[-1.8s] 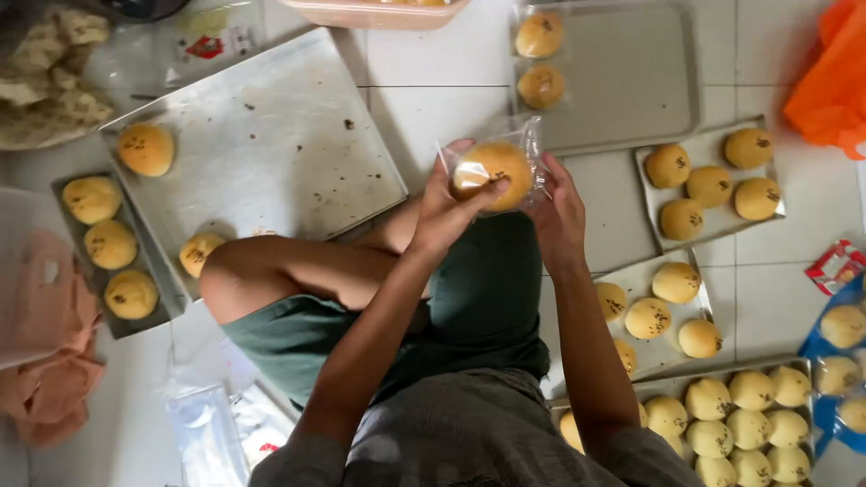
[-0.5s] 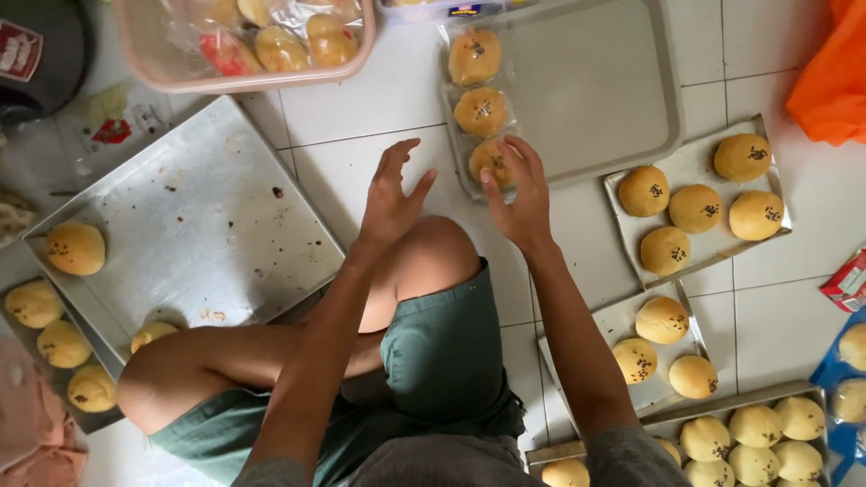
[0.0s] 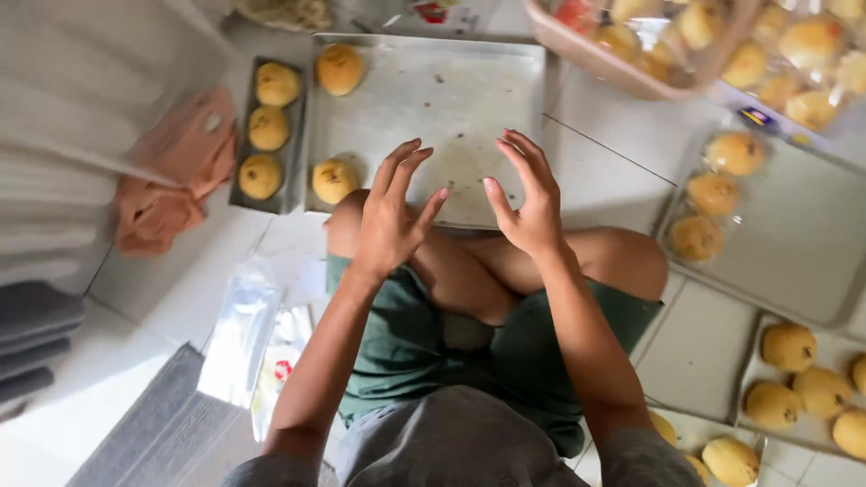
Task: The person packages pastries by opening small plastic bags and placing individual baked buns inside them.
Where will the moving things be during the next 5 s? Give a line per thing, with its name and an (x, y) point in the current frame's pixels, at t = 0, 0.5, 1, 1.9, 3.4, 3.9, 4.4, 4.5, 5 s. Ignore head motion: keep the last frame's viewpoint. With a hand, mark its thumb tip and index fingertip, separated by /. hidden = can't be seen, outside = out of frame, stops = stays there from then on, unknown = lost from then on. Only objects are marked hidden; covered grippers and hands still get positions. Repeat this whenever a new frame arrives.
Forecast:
small clear plastic bag: hidden hidden hidden (223, 330) (184, 324) (211, 265) (261, 297) (256, 309) (238, 323)
pack of clear plastic bags: (241, 335) (241, 335) (200, 379) (200, 380) (194, 383) (214, 363) stops
left hand: (447, 190)/(432, 150) (156, 338)/(125, 327) (245, 353)/(187, 333) (252, 352)/(195, 323) (246, 358)/(188, 334) (172, 282)/(209, 251) (233, 292)/(234, 277) (221, 293)/(206, 252) (248, 302)/(216, 257)
right hand: (488, 177)/(497, 142) (165, 304)/(152, 282) (226, 300)/(219, 309) (232, 321)/(234, 319) (189, 289)/(190, 290) (243, 276)/(246, 271) (288, 284)/(294, 260) (278, 292)/(277, 278) (268, 302)/(264, 276)

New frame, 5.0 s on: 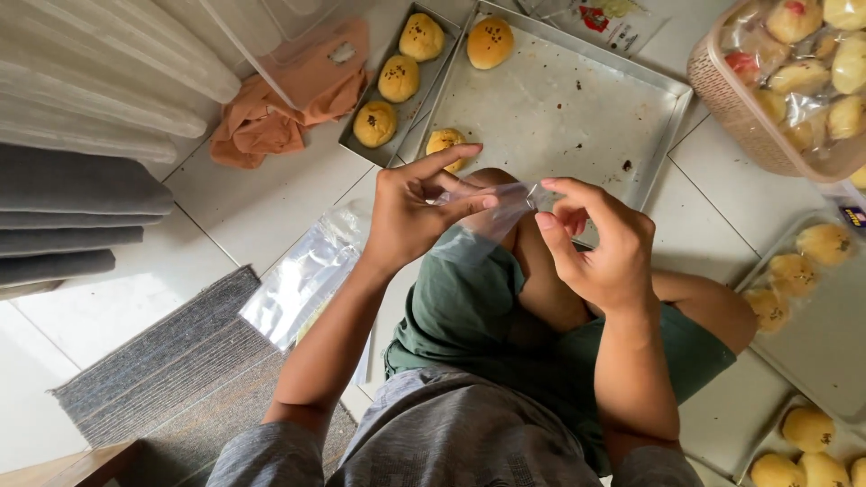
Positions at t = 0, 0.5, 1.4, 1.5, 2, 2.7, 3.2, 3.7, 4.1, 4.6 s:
small clear plastic bag: (484, 219) (513, 198) (500, 226) (499, 226) (499, 220) (501, 216) (503, 212) (502, 210) (512, 200) (507, 221)
left hand: (494, 204)/(480, 153) (533, 204)/(527, 151) (463, 186)/(457, 165) (470, 186)/(462, 164) (464, 180)/(462, 173) (474, 172)/(477, 169) (458, 160)/(462, 162) (460, 163)/(467, 170) (498, 213)/(467, 143) (507, 252)/(527, 210)
right hand: (541, 206)/(548, 181) (596, 213)/(578, 192) (543, 252)/(538, 242) (541, 249)/(534, 236) (546, 233)/(540, 247) (539, 231)/(554, 248) (534, 246)/(544, 251) (535, 247)/(553, 249) (534, 248)/(558, 237) (514, 250)/(543, 227)

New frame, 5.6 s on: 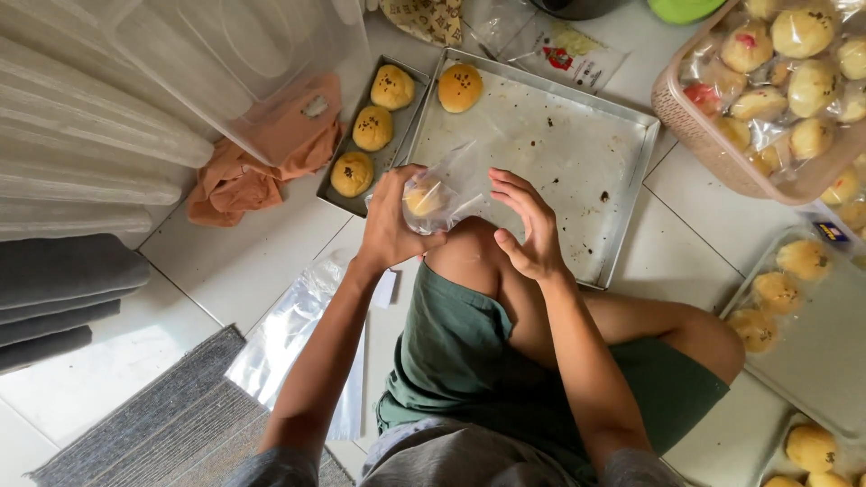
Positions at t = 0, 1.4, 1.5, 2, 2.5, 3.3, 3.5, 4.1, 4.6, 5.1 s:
golden seeded bun: (460, 88) (451, 64) (450, 63) (516, 97) (579, 236) (547, 300) (536, 296) (520, 277) (510, 275) (514, 273)
small clear plastic bag: (444, 192) (436, 83) (437, 83) (448, 122) (476, 256) (488, 288) (483, 289) (479, 287) (469, 296) (456, 314)
left hand: (443, 233)/(423, 171) (438, 121)/(420, 59) (436, 124)/(418, 62) (449, 170)/(428, 90) (464, 306)/(464, 223) (475, 328)/(486, 256) (475, 326)/(487, 259) (500, 332)/(491, 250) (484, 262)/(480, 263) (495, 264)/(489, 253)
right hand: (490, 235)/(491, 182) (453, 80)/(460, 41) (453, 77)/(457, 33) (493, 126)/(537, 66) (550, 275)/(597, 195) (536, 335)/(567, 271) (535, 331)/(556, 266) (535, 308)/(540, 251) (537, 298)/(526, 248) (547, 263)/(536, 233)

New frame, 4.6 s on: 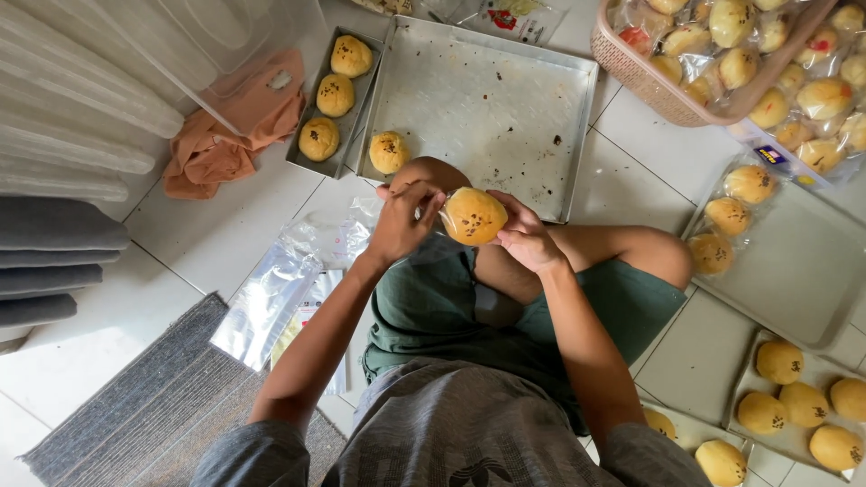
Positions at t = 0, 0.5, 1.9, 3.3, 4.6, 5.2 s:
golden seeded bun: (474, 216) (476, 211) (481, 221) (499, 198) (433, 217) (436, 222)
small clear plastic bag: (436, 237) (425, 256) (434, 263) (458, 241) (415, 150) (432, 167)
left hand: (446, 198)/(442, 201) (456, 199)/(451, 193) (461, 197)/(462, 198) (472, 165)/(477, 171) (444, 238)/(426, 186) (413, 194)/(408, 179)
right hand: (500, 235)/(487, 192) (506, 201)/(495, 177) (509, 204)/(498, 189) (525, 220)/(531, 220) (503, 141)/(500, 128) (463, 189)/(458, 186)

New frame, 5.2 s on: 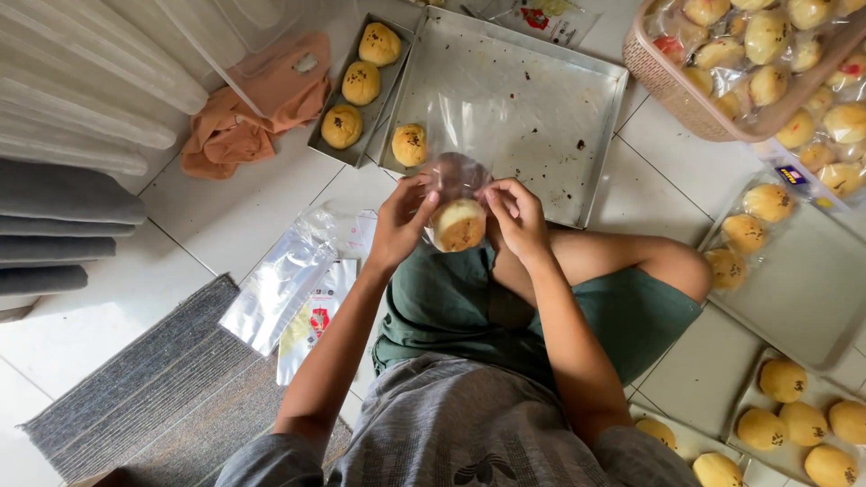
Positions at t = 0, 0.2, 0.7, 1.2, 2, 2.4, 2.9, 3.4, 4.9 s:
golden seeded bun: (457, 225) (450, 225) (450, 226) (447, 219) (453, 205) (527, 191) (705, 252) (833, 359) (830, 394)
small clear plastic bag: (459, 169) (461, 165) (456, 171) (452, 215) (454, 203) (518, 194) (711, 253) (838, 357) (830, 394)
left hand: (438, 196)/(433, 179) (438, 187)/(434, 182) (438, 191)/(431, 182) (419, 186)/(434, 184) (459, 222)/(431, 185) (475, 177)/(484, 179) (630, 254)/(618, 215) (711, 320)/(712, 291) (532, 275)/(528, 239)
right hand: (488, 193)/(483, 190) (483, 194)/(479, 191) (475, 189)/(473, 182) (489, 189)/(478, 196) (438, 240)/(460, 215) (525, 207)/(528, 204) (674, 293)/(710, 269) (792, 348)/(810, 344) (548, 263)/(558, 237)

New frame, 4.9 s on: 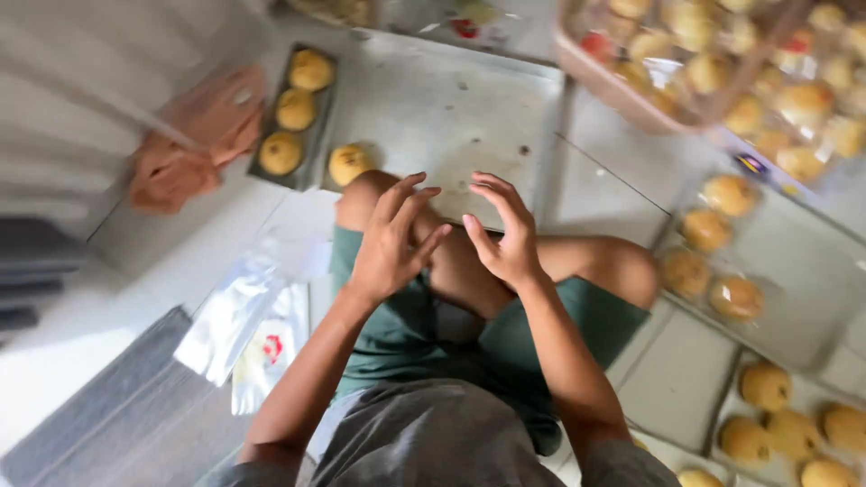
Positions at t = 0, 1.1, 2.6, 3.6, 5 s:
pack of clear plastic bags: (230, 315) (188, 348) (160, 325) (171, 312) (154, 280)
small clear plastic bag: hidden hidden hidden (207, 271) (369, 240)
left hand: (450, 230)/(439, 193) (237, 328)/(191, 303) (186, 286)/(186, 275) (246, 304)/(211, 283) (350, 199)/(358, 188)
right hand: (465, 215)/(469, 187) (245, 282)/(250, 275) (233, 286)/(215, 271) (225, 249)/(221, 249) (401, 236)/(405, 218)

